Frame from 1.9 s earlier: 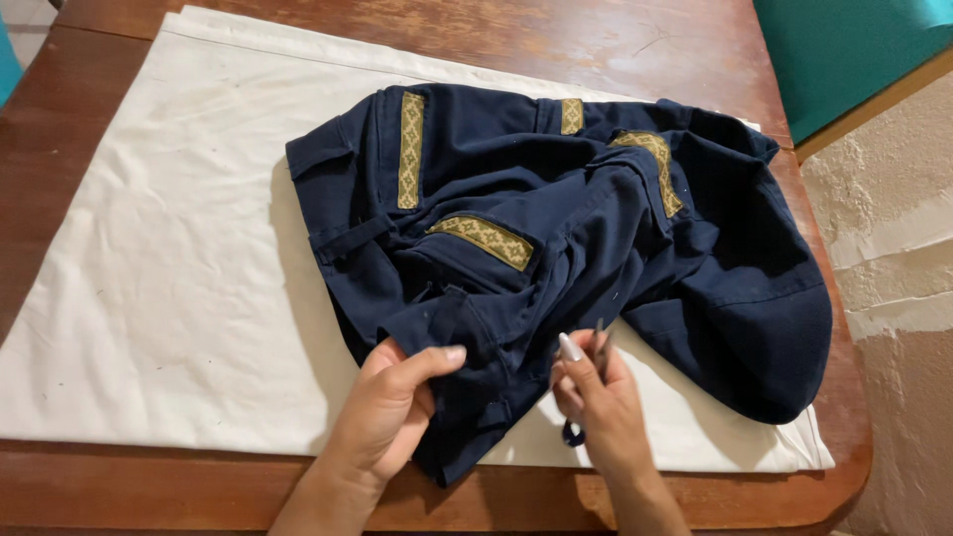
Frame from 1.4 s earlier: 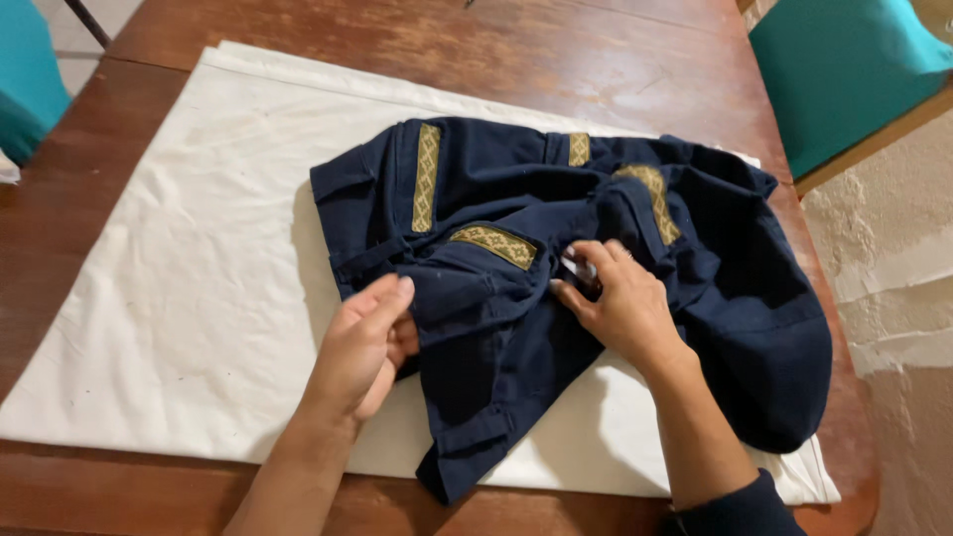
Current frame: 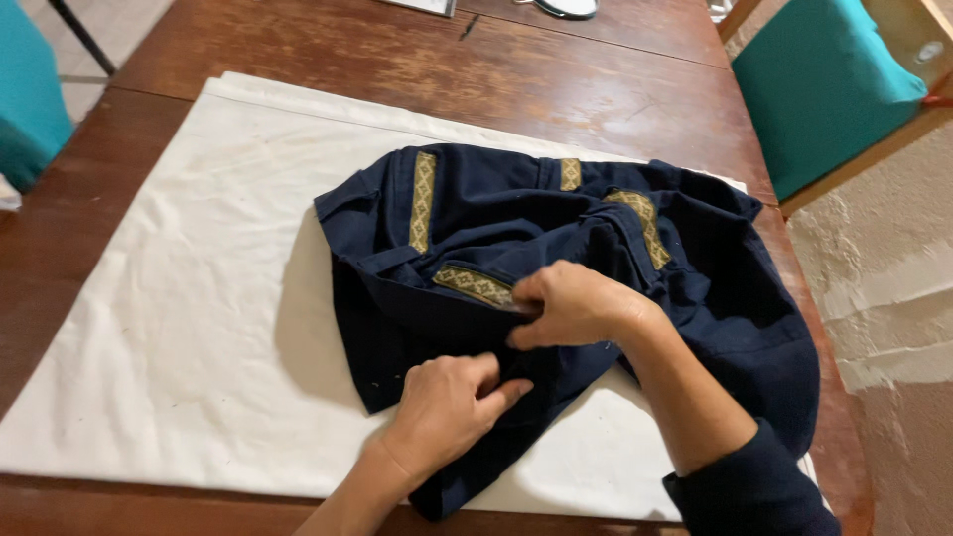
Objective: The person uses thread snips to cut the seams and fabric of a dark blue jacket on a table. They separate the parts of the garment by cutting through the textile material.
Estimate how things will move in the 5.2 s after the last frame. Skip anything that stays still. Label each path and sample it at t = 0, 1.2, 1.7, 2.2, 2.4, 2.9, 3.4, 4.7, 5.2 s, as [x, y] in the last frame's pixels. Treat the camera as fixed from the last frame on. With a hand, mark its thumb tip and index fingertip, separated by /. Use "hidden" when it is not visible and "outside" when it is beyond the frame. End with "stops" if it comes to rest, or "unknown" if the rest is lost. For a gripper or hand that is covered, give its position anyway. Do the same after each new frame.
thread snips: hidden [561, 296] [587, 284] [630, 276] [588, 331] [560, 373] [509, 362] [515, 290] [527, 345]
left hand: [528, 385]/[480, 398] [475, 265]/[458, 322] [348, 162]/[341, 164] [369, 312]/[322, 368] [422, 412]/[381, 400] [405, 368]/[429, 361] [492, 374]/[465, 333] [517, 344]/[510, 337] [488, 335]/[486, 334]
right hand: [519, 339]/[548, 320] [556, 299]/[563, 280] [571, 288]/[591, 257] [630, 276]/[616, 261] [591, 334]/[571, 334] [560, 381]/[534, 358] [519, 386]/[507, 384] [482, 309]/[493, 309] [526, 352]/[529, 352]

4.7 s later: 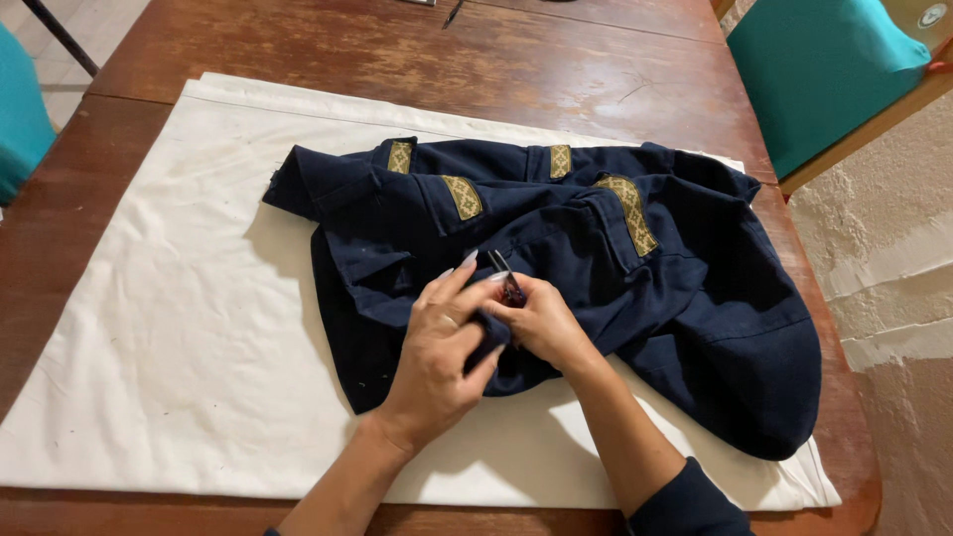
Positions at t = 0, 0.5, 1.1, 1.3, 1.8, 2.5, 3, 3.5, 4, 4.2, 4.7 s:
thread snips: [508, 283] [519, 339] [510, 345] [510, 343] [508, 341] [503, 350] [507, 353] [509, 347] stops
left hand: [507, 339]/[500, 333] [480, 330]/[479, 329] [472, 334]/[473, 337] [469, 333]/[471, 334] [480, 339]/[467, 317] [452, 341]/[461, 308] [455, 339]/[467, 289] [455, 339]/[468, 292] [457, 338]/[449, 338] [463, 331]/[452, 341] [459, 345]/[443, 344]
right hand: [475, 303]/[486, 303] [517, 347]/[521, 346] [506, 354]/[527, 354] [505, 353]/[526, 351] [503, 354]/[520, 346] [496, 363]/[511, 352] [497, 365]/[519, 357] [497, 358]/[519, 355] [499, 358]/[523, 347] [513, 343]/[514, 367] [515, 344]/[519, 367]

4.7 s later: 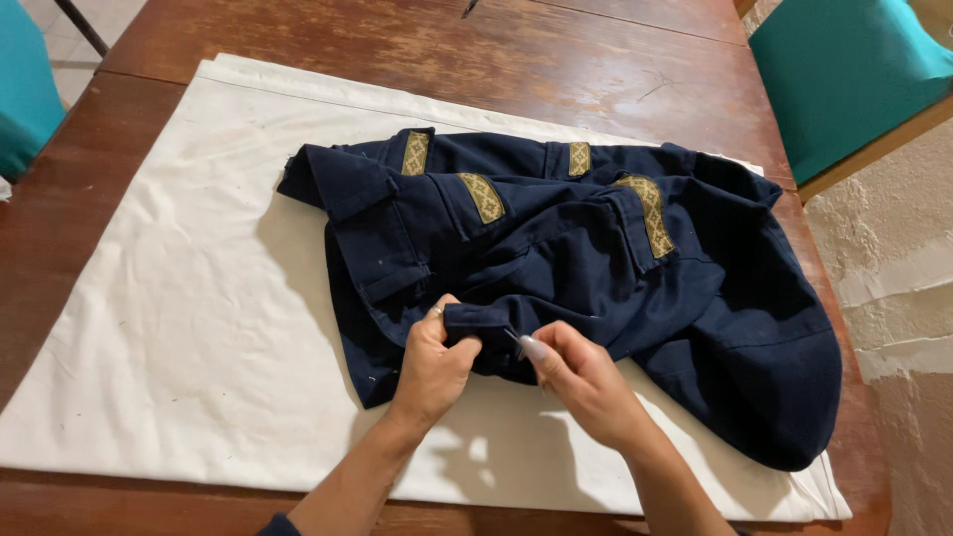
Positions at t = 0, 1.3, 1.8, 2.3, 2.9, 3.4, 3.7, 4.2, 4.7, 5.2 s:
left hand: [472, 341]/[457, 340] [502, 331]/[478, 345] [501, 330]/[496, 338] [489, 339]/[475, 349] [486, 341]/[465, 347] [486, 341]/[463, 344] [487, 341]/[462, 343] [485, 340]/[460, 347] [485, 338]/[469, 347] [489, 341]/[486, 343]
right hand: [530, 343]/[533, 366] [526, 357]/[543, 349] [522, 353]/[545, 354] [522, 349]/[542, 346] [524, 343]/[539, 348] [519, 340]/[530, 370] [519, 350]/[536, 353] [521, 346]/[534, 349] [522, 339]/[532, 353] [528, 325]/[519, 367]

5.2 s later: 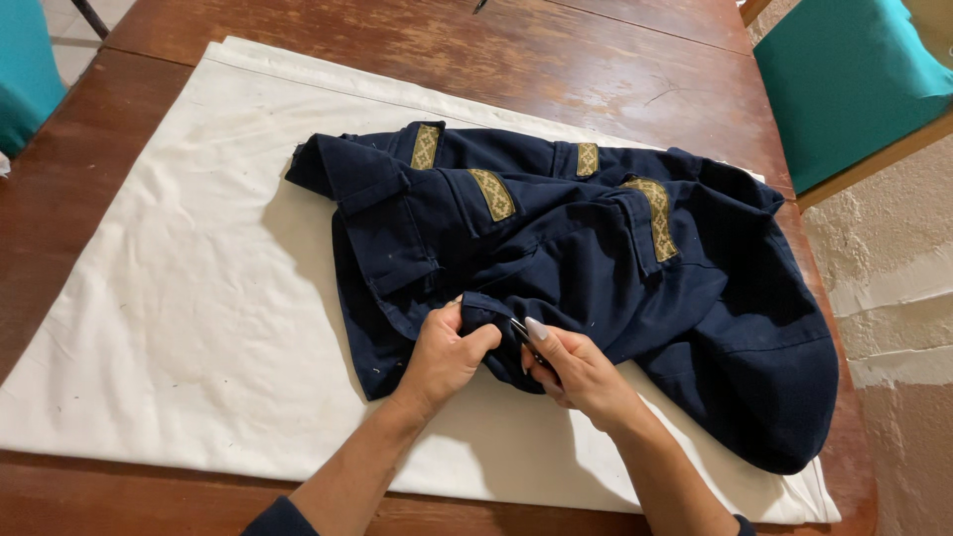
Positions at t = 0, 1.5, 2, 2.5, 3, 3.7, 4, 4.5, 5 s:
thread snips: [529, 338] [533, 346] [552, 333] [547, 323] [535, 316] [541, 344] [627, 296] [707, 290] [598, 260]
left hand: [497, 337]/[493, 338] [490, 334]/[464, 329] [509, 335]/[502, 307] [501, 341]/[494, 288] [491, 332]/[487, 263] [439, 453]/[415, 464] [387, 405]/[352, 391] [407, 224]/[418, 226] [388, 272]/[360, 181]
right hand: [537, 323]/[525, 363] [532, 343]/[539, 367] [522, 337]/[529, 316] [516, 330]/[516, 317] [512, 336]/[499, 312] [511, 388]/[534, 352] [586, 308]/[634, 301] [682, 272]/[693, 305] [570, 275]/[608, 245]

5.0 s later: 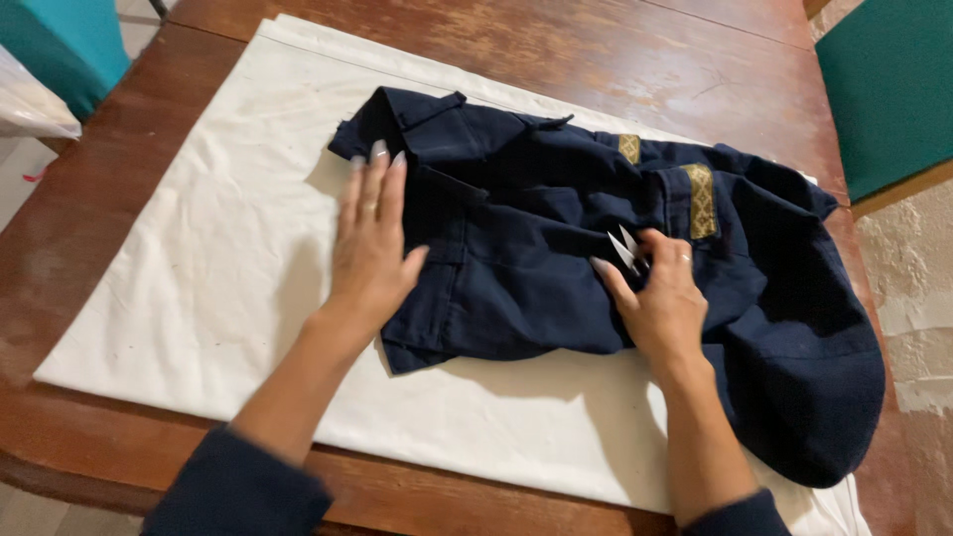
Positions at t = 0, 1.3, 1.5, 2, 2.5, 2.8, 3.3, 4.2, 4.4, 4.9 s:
thread snips: [631, 253] [479, 338] [482, 346] [484, 348] [479, 345] [480, 344] [481, 336] [483, 325] [481, 324] [475, 323]
left hand: [419, 251]/[399, 159] [432, 341]/[455, 340] [432, 342]/[453, 333] [432, 342]/[449, 337] [432, 335]/[464, 348] [447, 340]/[470, 355] [452, 346]/[460, 390] [449, 343]/[412, 402] [448, 342]/[406, 399] [446, 340]/[404, 396]
right hand: [601, 266]/[643, 238] [470, 344]/[502, 362] [478, 352]/[502, 370] [477, 357]/[504, 375] [476, 355]/[497, 365] [473, 352]/[501, 369] [465, 345]/[492, 373] [468, 327]/[489, 355] [469, 329]/[491, 358] [475, 330]/[496, 341]

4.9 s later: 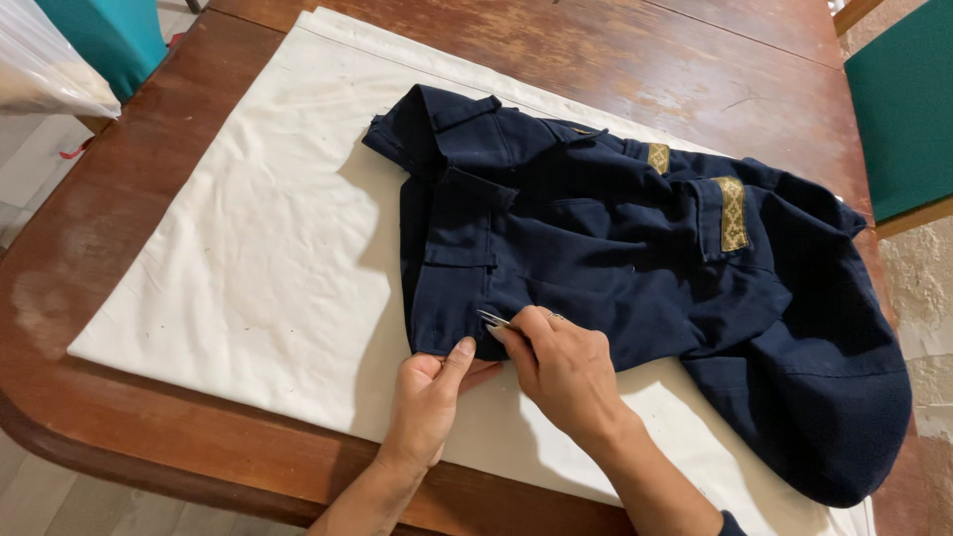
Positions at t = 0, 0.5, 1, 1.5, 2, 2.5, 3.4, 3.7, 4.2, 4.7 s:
left hand: [473, 339]/[430, 392] [477, 342]/[436, 398] [478, 338]/[484, 381] [454, 298]/[463, 305] [467, 305]/[470, 311] [475, 324]/[480, 332] [473, 332]/[471, 320] [466, 338]/[458, 311] [468, 315]/[452, 312] [449, 305]/[436, 330]
right hand: [503, 330]/[524, 342] [502, 327]/[519, 352] [506, 333]/[526, 352] [504, 346]/[514, 354] [500, 340]/[511, 349] [504, 333]/[519, 344] [502, 322]/[514, 344] [491, 322]/[512, 343] [496, 333]/[493, 333] [497, 324]/[496, 329]

